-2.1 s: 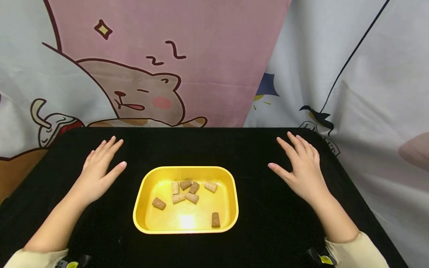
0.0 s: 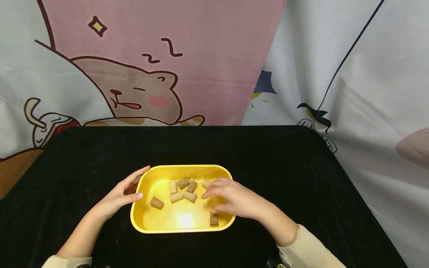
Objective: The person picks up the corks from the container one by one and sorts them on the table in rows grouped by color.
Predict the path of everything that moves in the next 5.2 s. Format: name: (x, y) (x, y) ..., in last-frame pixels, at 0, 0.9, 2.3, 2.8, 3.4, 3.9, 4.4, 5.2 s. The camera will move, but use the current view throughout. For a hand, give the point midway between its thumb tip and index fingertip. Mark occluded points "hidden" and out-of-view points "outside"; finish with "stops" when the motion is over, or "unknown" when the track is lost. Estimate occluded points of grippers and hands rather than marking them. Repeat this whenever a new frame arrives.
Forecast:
dark brown cork: (214, 219) (214, 218) (210, 214) (210, 204) (217, 193) (227, 177) (238, 165) (245, 166)
right hand: (212, 206) (219, 214) (215, 213) (217, 204) (225, 193) (235, 181) (244, 170) (251, 170)

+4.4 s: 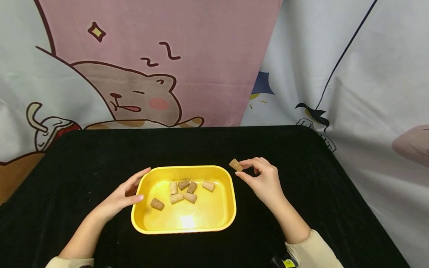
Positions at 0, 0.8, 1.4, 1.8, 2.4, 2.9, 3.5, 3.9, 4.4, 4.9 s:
dark brown cork: (236, 165) (244, 166) (243, 169) stops
right hand: (243, 170) (250, 170) (249, 173) (248, 174) (248, 174) (248, 174) (247, 170) (248, 166) (235, 170) (203, 179)

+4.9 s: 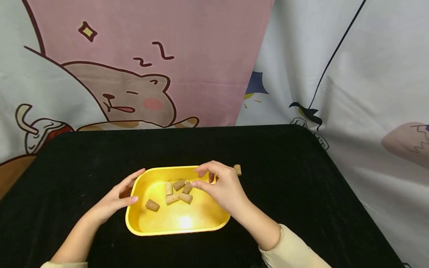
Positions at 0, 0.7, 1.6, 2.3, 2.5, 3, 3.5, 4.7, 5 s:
dark brown cork: (152, 205) (152, 205) (152, 205) (150, 206) (151, 205) (151, 201) (155, 193) (178, 179) (192, 174)
right hand: (198, 179) (165, 196) (157, 206) (156, 208) (157, 208) (156, 203) (160, 196) (185, 183) (201, 177)

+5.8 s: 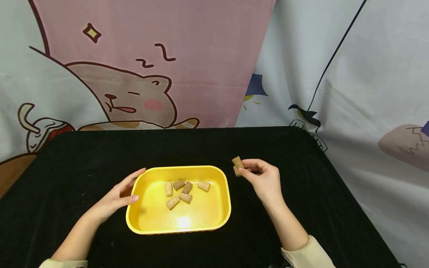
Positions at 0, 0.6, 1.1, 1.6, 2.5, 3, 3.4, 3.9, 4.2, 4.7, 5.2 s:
dark brown cork: (238, 162) (248, 164) (248, 168) stops
right hand: (245, 166) (255, 167) (255, 170) (254, 171) (254, 173) (252, 170) (245, 171) (224, 176) (212, 177) (198, 180) (192, 185)

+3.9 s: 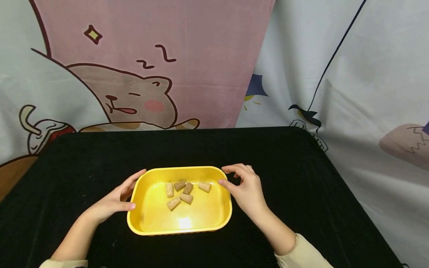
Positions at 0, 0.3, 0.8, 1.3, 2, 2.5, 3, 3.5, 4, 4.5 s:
dark brown cork: (188, 188) (188, 188) (188, 188) (188, 188) (188, 188) (187, 188) (188, 188) (186, 187) (185, 185) (192, 179)
right hand: (225, 176) (213, 177) (199, 180) (192, 186) (192, 187) (191, 189) (190, 189) (189, 188) (188, 186) (195, 180)

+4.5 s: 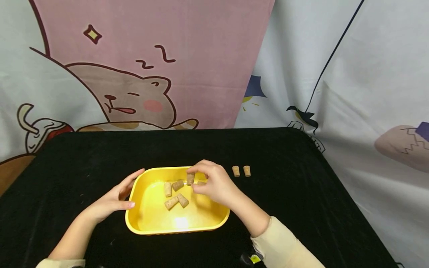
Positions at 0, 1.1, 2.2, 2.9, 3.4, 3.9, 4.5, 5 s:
dark brown cork: (190, 179) (239, 163) (257, 167) (256, 170) stops
right hand: (194, 180) (245, 165) (263, 167) (263, 170) (264, 169) (261, 161) (244, 160) (223, 170)

